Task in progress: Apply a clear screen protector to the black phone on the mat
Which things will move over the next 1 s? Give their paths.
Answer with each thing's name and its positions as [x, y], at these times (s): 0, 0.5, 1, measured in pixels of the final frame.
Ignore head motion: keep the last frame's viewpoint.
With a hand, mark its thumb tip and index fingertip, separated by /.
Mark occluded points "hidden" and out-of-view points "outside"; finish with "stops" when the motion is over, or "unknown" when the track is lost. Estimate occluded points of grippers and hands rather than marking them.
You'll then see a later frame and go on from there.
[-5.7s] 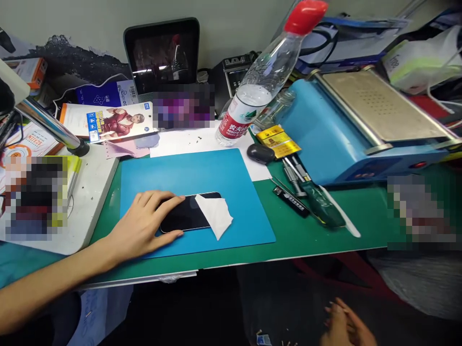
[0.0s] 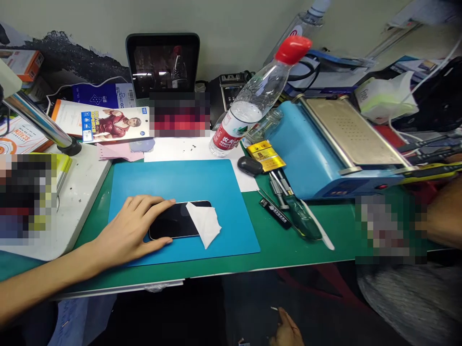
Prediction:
cigarette: [276, 309] [276, 308] [288, 305]
right hand: [283, 306]/[282, 310] [282, 302]/[282, 307] [305, 303]/[303, 306]

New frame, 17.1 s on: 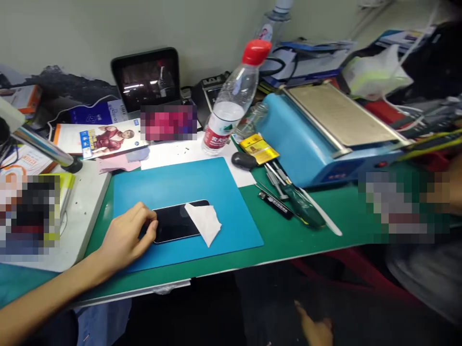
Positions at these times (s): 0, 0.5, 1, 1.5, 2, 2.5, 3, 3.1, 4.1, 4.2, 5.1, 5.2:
white folded wipe: [204, 221] [200, 220] [205, 216] [207, 210] [199, 204] [196, 201] [192, 204] [199, 219] [166, 205] [162, 200] [161, 209] [165, 204]
left hand: [152, 220]/[152, 226] [169, 239]/[161, 219] [170, 243]/[164, 222] [172, 248]/[164, 221] [172, 244]/[164, 222] [173, 244]/[165, 222] [173, 245]/[163, 222] [173, 245]/[164, 223] [140, 222]/[141, 233] [139, 223]/[140, 235] [142, 225]/[143, 238] [143, 224]/[143, 238]
right hand: [299, 286]/[326, 299] [205, 244]/[200, 217] [193, 253]/[202, 213] [196, 245]/[202, 207] [189, 242]/[194, 205] [185, 238]/[192, 202] [179, 244]/[187, 205] [181, 256]/[189, 216] [146, 248]/[160, 205] [143, 243]/[157, 203] [145, 248]/[152, 212] [149, 246]/[157, 209]

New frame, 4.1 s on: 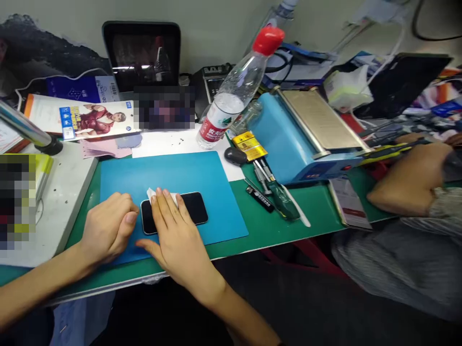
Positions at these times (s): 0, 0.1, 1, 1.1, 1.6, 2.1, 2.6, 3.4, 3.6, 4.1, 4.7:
white folded wipe: [157, 197] [152, 192] [150, 201] [154, 197] [182, 203] [196, 201] [194, 191] [203, 190] stops
left hand: [132, 213]/[131, 225] [132, 214]/[131, 227] [135, 216]/[134, 230] [136, 215]/[134, 230] [144, 218]/[143, 227] [154, 221]/[157, 215] [156, 221]/[158, 213] [148, 235]/[162, 217] [147, 236]/[158, 218] [146, 235]/[161, 219] [149, 236]/[157, 218]
right hand: [136, 241]/[153, 197] [133, 236]/[149, 194] [135, 240]/[144, 204] [139, 239]/[149, 201] [164, 243]/[177, 201] [182, 241]/[197, 199] [194, 217]/[192, 187] [197, 219]/[190, 199] stops

